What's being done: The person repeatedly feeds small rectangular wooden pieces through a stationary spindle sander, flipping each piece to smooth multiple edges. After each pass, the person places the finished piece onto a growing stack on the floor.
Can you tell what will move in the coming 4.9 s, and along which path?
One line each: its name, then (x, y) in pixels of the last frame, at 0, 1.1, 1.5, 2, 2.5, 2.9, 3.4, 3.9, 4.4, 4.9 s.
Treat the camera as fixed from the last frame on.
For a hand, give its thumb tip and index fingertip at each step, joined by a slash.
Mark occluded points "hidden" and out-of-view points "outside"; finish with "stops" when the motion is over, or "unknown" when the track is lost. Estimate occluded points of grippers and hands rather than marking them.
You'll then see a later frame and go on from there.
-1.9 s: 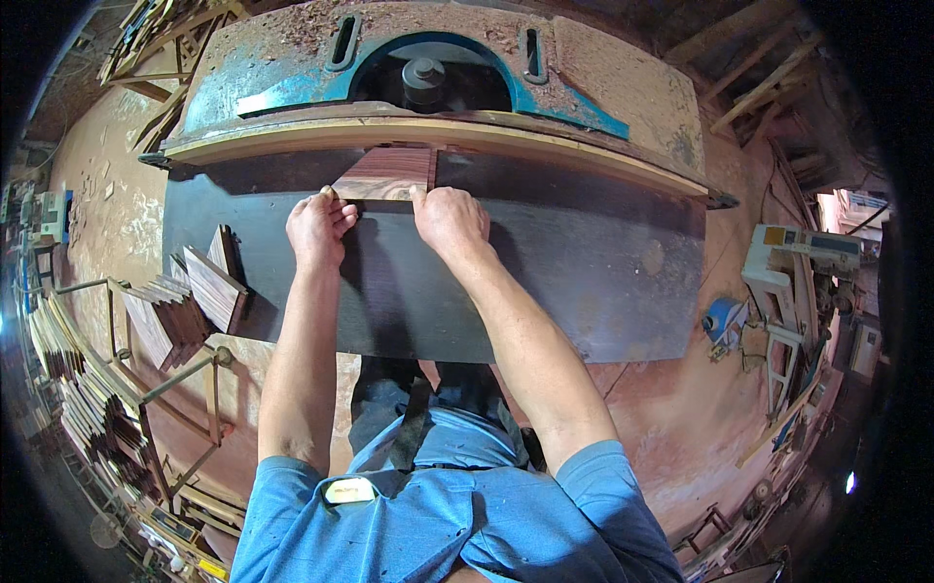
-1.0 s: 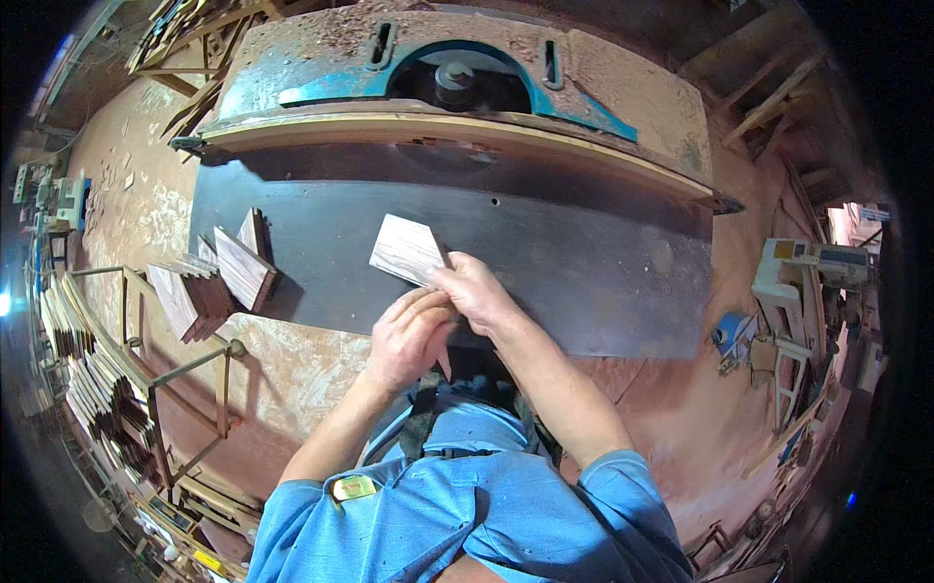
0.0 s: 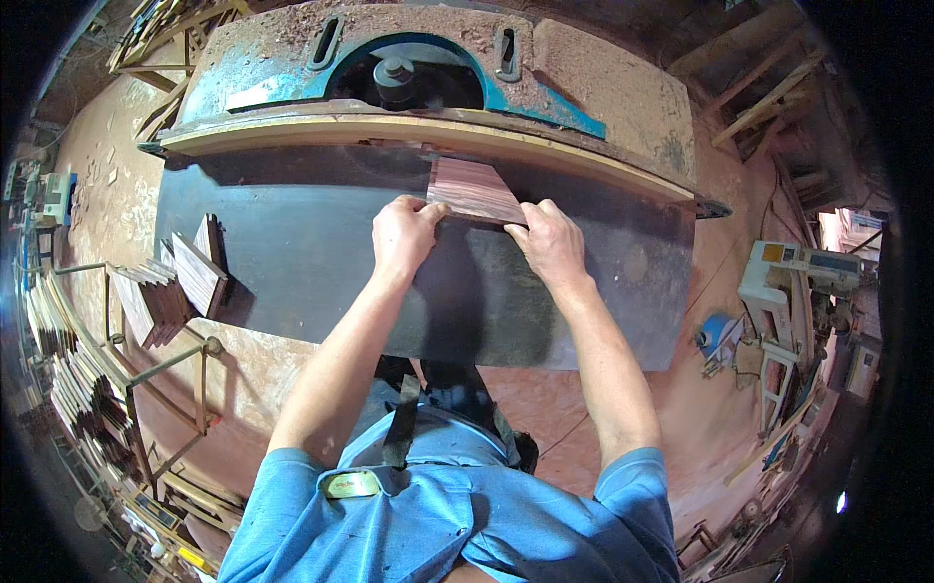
reddish wooden piece with one angled end: (471, 191) (451, 177) (443, 175) (435, 176) (423, 174) (422, 175) (415, 174) (404, 172) (382, 171) (334, 233)
left hand: (440, 206)/(428, 210) (417, 185)/(419, 198) (411, 185)/(411, 195) (401, 185)/(402, 194) (390, 182)/(390, 192) (388, 182)/(389, 192) (380, 181)/(380, 192) (369, 180)/(370, 191) (344, 181)/(348, 189) (297, 251)/(295, 250)
right hand: (511, 232)/(526, 213) (490, 216)/(506, 202) (484, 216)/(500, 201) (475, 214)/(492, 201) (464, 212)/(481, 200) (462, 212)/(479, 200) (454, 213)/(472, 200) (443, 210)/(461, 197) (418, 207)/(436, 194) (384, 268)/(393, 244)

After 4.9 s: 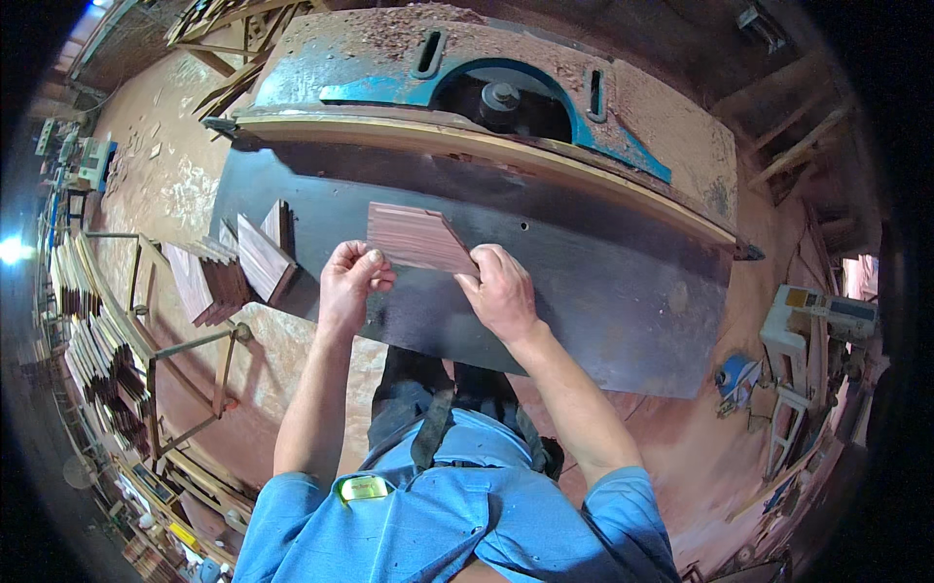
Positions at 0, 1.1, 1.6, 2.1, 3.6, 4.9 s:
reddish wooden piece with one angled end: (416, 238) (472, 277) (504, 262) (534, 227) (535, 200) (514, 195)
left hand: (376, 249)/(372, 249) (421, 268)/(430, 249) (462, 278)/(464, 246) (497, 237)/(492, 230) (503, 206)/(503, 216) (477, 201)/(479, 210)
right hand: (460, 277)/(474, 255) (525, 295)/(520, 281) (537, 277)/(530, 292) (558, 238)/(552, 261) (559, 211)/(553, 234) (534, 203)/(529, 229)

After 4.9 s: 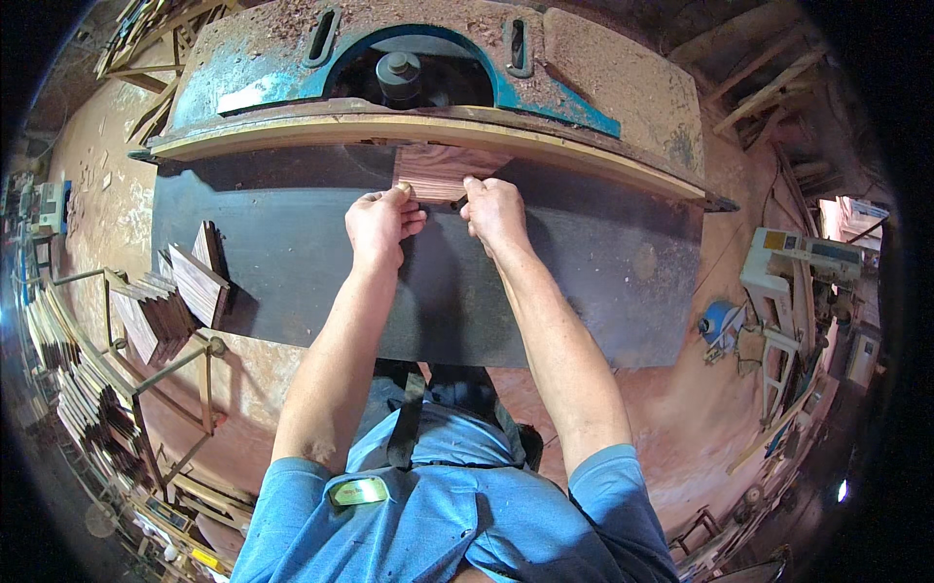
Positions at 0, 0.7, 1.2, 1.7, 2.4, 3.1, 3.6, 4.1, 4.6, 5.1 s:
reddish wooden piece with one angled end: (444, 172) (426, 170) (413, 169) (394, 170) (370, 168) (318, 169) (280, 274) (218, 418) (193, 493) (180, 504)
left hand: (404, 186)/(407, 195) (385, 184)/(390, 192) (370, 185)/(377, 190) (352, 183)/(359, 189) (327, 184)/(333, 189) (283, 186)/(288, 193) (247, 320)/(243, 315) (223, 453)/(225, 450) (208, 516)/(212, 512) (198, 524)/(201, 522)
right hand: (468, 178)/(466, 207) (451, 176)/(449, 206) (436, 175)/(437, 205) (418, 173)/(418, 203) (391, 173)/(392, 201) (339, 172)/(340, 199) (309, 279)/(315, 296) (233, 415)/(247, 426) (197, 484)/(207, 490) (180, 496)/(185, 500)

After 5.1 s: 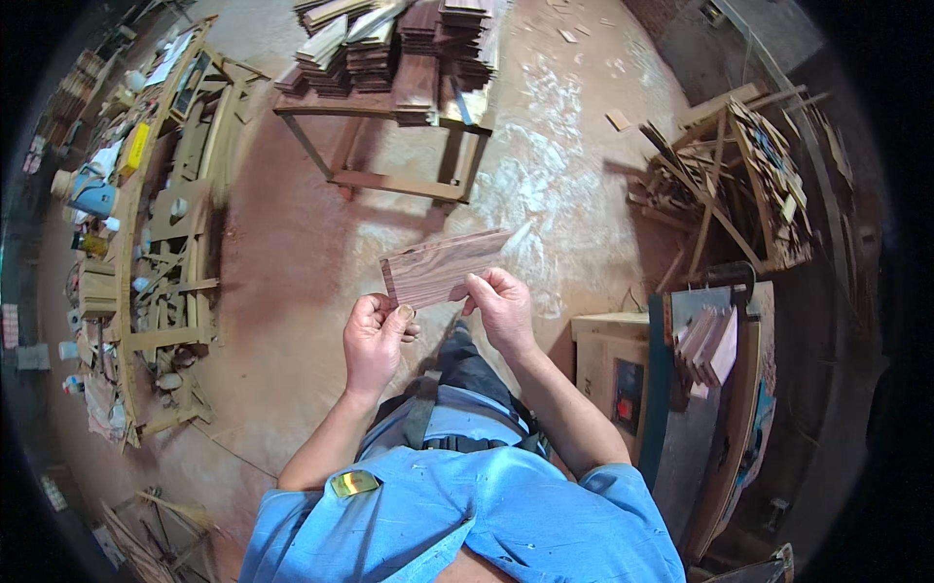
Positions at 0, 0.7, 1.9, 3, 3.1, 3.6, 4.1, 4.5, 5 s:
reddish wooden piece with one angled end: (441, 268) (394, 173) hidden hidden hidden hidden hidden hidden hidden
reddish wooden piece with one angled end: hidden hidden hidden (706, 372) (702, 371) (714, 431) (696, 473) (698, 489) (701, 488)
left hand: (406, 307)/(398, 304) (400, 218)/(359, 163) (289, 88)/(280, 68) (614, 372)/(621, 360) (614, 374)/(620, 363) (684, 407)/(674, 395) (690, 465)/(686, 464) (692, 484)/(682, 481) (694, 484)/(687, 487)
right hand: (468, 278)/(467, 293) (415, 181)/(429, 187) (451, 183)/(454, 193) (673, 385)/(701, 383) (671, 383)/(701, 379) (681, 442)/(707, 438) (678, 497)/(678, 497) (678, 501)/(665, 509) (684, 501)/(671, 507)

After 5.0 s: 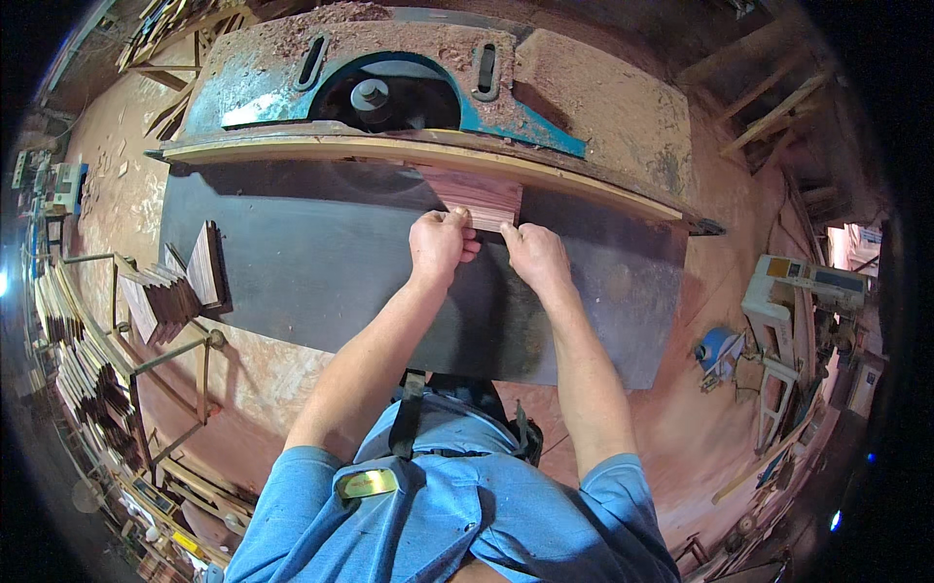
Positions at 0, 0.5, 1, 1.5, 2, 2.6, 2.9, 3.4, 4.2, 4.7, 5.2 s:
reddish wooden piece with one angled end: (474, 197) (467, 196) (440, 192) (435, 192) (418, 190) (389, 186) (368, 186) (302, 196) (389, 227) (450, 218) (443, 199)
left hand: (464, 209)/(466, 223) (452, 206)/(458, 220) (422, 202)/(428, 213) (415, 201)/(421, 210) (398, 199)/(404, 207) (366, 194)/(373, 204) (347, 193)/(355, 202) (283, 206)/(287, 215) (342, 242)/(347, 234) (405, 233)/(386, 225) (394, 209)/(385, 212)
right hand: (504, 226)/(519, 244) (496, 225)/(512, 243) (466, 220)/(484, 239) (460, 219)/(478, 237) (444, 215)/(461, 234) (411, 210)/(429, 228) (391, 208)/(410, 226) (319, 221)/(342, 234) (454, 293)/(472, 247) (475, 257)/(501, 246) (467, 229)/(492, 237)

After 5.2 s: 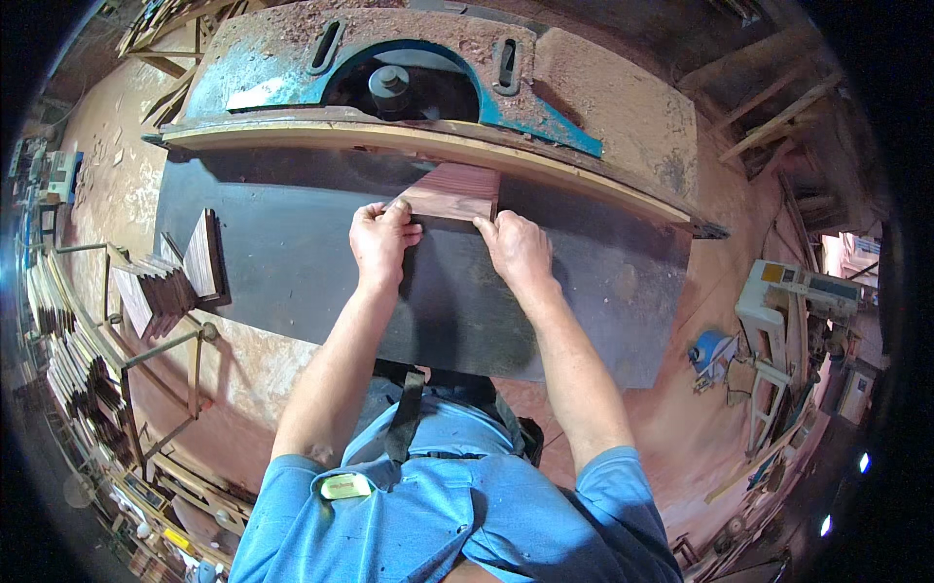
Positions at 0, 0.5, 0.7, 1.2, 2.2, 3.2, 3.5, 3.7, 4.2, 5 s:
reddish wooden piece with one angled end: (454, 192) (441, 186) (437, 185) (420, 184) (398, 179) (373, 176) (353, 173) (312, 179) (341, 254) (436, 233)
left hand: (404, 201)/(393, 204) (383, 192)/(385, 200) (379, 193)/(381, 200) (360, 190)/(363, 197) (338, 188)/(343, 191) (315, 185)/(318, 189) (298, 184)/(302, 187) (263, 192)/(264, 196) (348, 325)/(347, 324) (407, 234)/(405, 241)
right hand: (477, 223)/(502, 233) (461, 218)/(486, 229) (457, 218)/(483, 229) (440, 215)/(465, 227) (415, 210)/(441, 220) (391, 208)/(415, 216) (369, 202)/(393, 210) (328, 205)/(354, 211) (345, 269)/(337, 280) (475, 276)/(492, 270)

